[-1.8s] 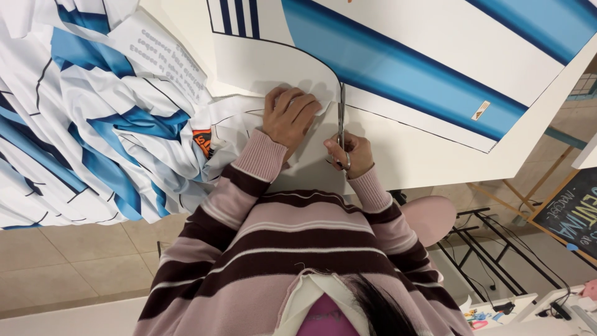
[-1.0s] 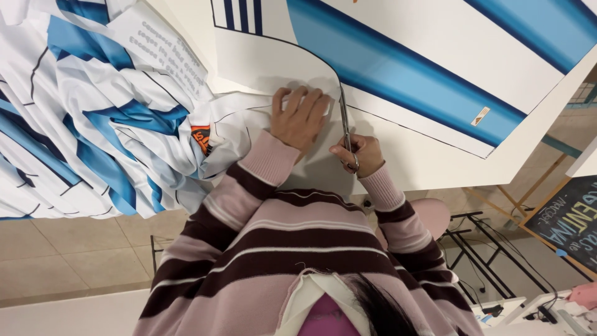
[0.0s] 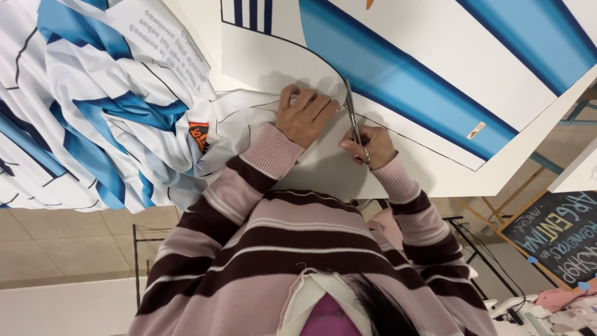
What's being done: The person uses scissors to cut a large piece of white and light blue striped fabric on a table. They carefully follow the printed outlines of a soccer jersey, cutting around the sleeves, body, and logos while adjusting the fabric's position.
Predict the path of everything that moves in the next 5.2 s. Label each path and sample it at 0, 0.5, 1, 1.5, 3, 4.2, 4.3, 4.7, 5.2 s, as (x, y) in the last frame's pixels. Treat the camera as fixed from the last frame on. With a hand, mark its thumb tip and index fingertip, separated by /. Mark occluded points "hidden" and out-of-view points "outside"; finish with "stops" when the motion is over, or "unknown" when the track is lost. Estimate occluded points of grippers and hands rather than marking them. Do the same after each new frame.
metal scissors: (354, 123) (369, 114) (376, 105) (385, 103) (386, 90) (378, 77) (378, 76) (370, 71) (372, 69)
striped jersey front panel with crests: (443, 56) (446, 43) (448, 24) (453, 29) (452, 24) (446, 16) (446, 15) (447, 14) (449, 18)
left hand: (329, 106)/(332, 100) (335, 104)/(340, 99) (342, 111)/(346, 104) (341, 110)/(345, 106) (344, 112)/(343, 110) (344, 115)/(342, 116) stops
right hand: (341, 143)/(347, 146) (360, 141)/(373, 141) (370, 129)/(379, 128) (378, 130)/(390, 128) (382, 120)/(394, 115) (380, 109)/(393, 103) (381, 109)/(394, 102) (369, 104)/(379, 94) (374, 102)/(386, 93)

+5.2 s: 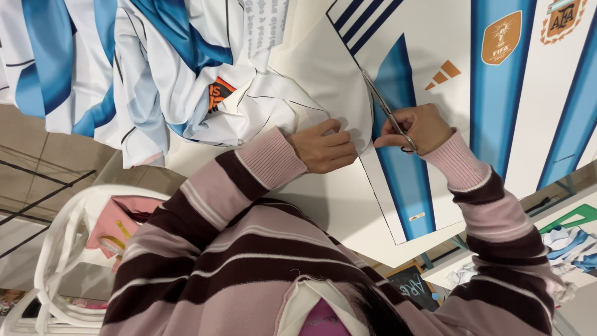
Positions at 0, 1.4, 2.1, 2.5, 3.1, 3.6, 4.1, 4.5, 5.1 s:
metal scissors: (386, 112) (379, 92) (373, 83) (372, 74) (367, 67) (386, 59) (300, 140) (270, 102) (270, 102)
striped jersey front panel with crests: (494, 110) (482, 110) (478, 115) (477, 112) (478, 114) (522, 104) (522, 104) (496, 72) (392, 101)
left hand: (349, 152)/(346, 152) (347, 158)/(345, 155) (344, 158)/(344, 155) (346, 156)/(346, 154) (347, 158)/(345, 156) (314, 122)/(322, 114) (321, 89)/(340, 61) (327, 114)/(342, 93) (300, 49)/(303, 35)
right hand: (376, 144)/(388, 140) (365, 126)/(378, 120) (358, 117)/(372, 111) (356, 110)/(370, 106) (348, 104)/(363, 100) (359, 91)/(375, 89) (308, 149)/(307, 128) (395, 162)/(425, 149) (438, 99)/(455, 97)

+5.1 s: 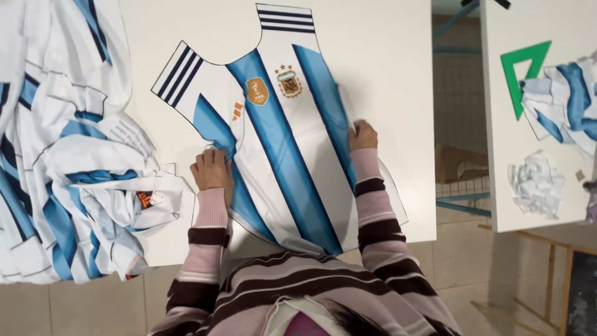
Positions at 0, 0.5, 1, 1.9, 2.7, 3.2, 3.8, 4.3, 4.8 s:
metal scissors: (228, 204) (228, 204) (228, 204) (228, 204) (204, 200) (245, 218) (251, 159) (317, 118) (342, 129)
striped jersey front panel with crests: (285, 149) (407, 261) outside (431, 284) hidden hidden hidden hidden hidden
large white and blue printed fabric sheet: (75, 168) (75, 168) (75, 168) (75, 168) (29, 289) (89, 260) (117, 223) (186, 164) (180, 170)
left hand: (227, 164)/(222, 155) (231, 261)/(251, 231) (358, 314)/(355, 311) (314, 281)/(313, 262) (169, 206)/(152, 187) (262, 159)/(253, 135) (84, 218)/(55, 204) unknown
right hand: (349, 128)/(359, 119) (478, 257)/(474, 240) outside/(372, 319) (396, 234)/(398, 232) (218, 200)/(221, 194) (257, 217)/(263, 211) (271, 169)/(256, 162) (337, 126)/(325, 111) (354, 129)/(354, 123)

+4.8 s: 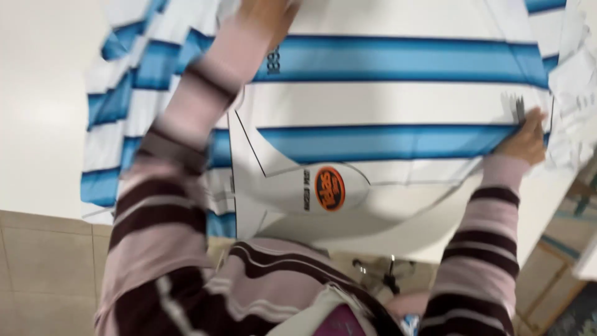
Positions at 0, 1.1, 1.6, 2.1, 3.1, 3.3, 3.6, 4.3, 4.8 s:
metal scissors: (521, 114) (467, 182) (498, 252) (491, 281) (346, 244) (337, 227) (339, 205) (342, 199) (338, 196)
large white and blue printed fabric sheet: (336, 103) (352, 192) (401, 185) (387, 187) (304, 210) (305, 189) (316, 165) (320, 153) (316, 148)
left hand: (285, 38)/(283, 2) (181, 115)/(172, 91) (240, 156)/(236, 132) (252, 193)/(237, 170) (312, 203)/(317, 189) (314, 193)/(317, 188) stops
right hand: (528, 116)/(531, 109) (472, 167)/(470, 158) (488, 228)/(487, 225) (468, 256)/(469, 250) (341, 233)/(342, 227) (335, 221)/(335, 218) (333, 211)/(333, 211) (338, 212)/(342, 213) (341, 209)/(344, 212)

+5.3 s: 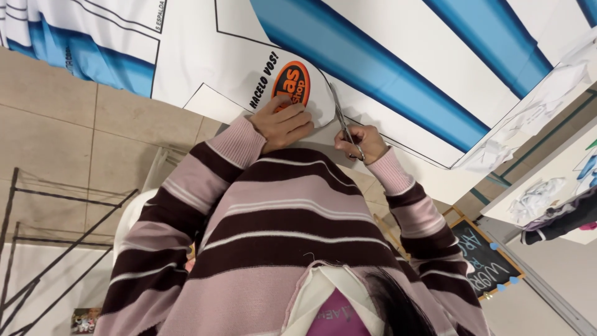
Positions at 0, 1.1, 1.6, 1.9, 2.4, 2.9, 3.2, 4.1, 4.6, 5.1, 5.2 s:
metal scissors: (345, 125) (347, 120) (351, 118) (352, 116) (356, 114) (361, 113) (354, 109) (351, 104) (348, 100) stops
large white and blue printed fabric sheet: (350, 47) (364, 48) (371, 50) (376, 51) (382, 52) (393, 53) (393, 54) (388, 49) stops
left hand: (301, 127)/(309, 122) (300, 132)/(307, 128) (300, 131)/(308, 129) (302, 133)/(309, 131) (303, 136)/(308, 133) (305, 138)/(307, 136) (305, 142)/(309, 139) (303, 146)/(304, 143) stops
right hand: (335, 146)/(339, 146) (340, 142)/(344, 141) (345, 145)/(353, 144) (344, 140)/(350, 141) (347, 138)/(355, 137) (353, 138)/(364, 136) (346, 135)/(354, 133) (347, 132)/(356, 130) (343, 127)/(352, 123) (350, 127)/(359, 124) (348, 126)/(355, 123)

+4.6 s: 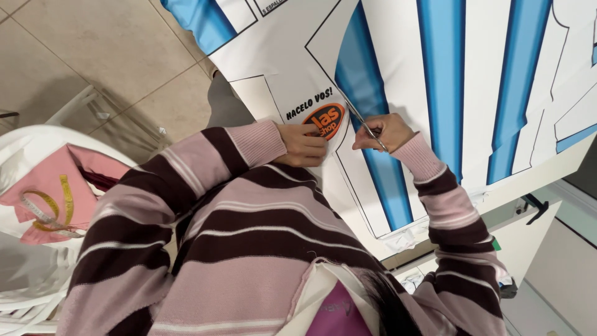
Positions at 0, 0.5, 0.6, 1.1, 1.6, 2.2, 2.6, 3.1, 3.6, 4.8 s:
metal scissors: (363, 122) (365, 120) (364, 119) (361, 113) (362, 112) (359, 108) (354, 104) (353, 100) (347, 97) (340, 83)
right hand: (353, 146)/(360, 144) (359, 148)/(365, 146) (358, 146)/(363, 145) (349, 137)/(356, 133) (349, 137)/(356, 132) (350, 135)/(361, 134) (343, 129)/(348, 125) (345, 126)/(355, 126) (335, 123)/(343, 119) (326, 112)/(340, 112)

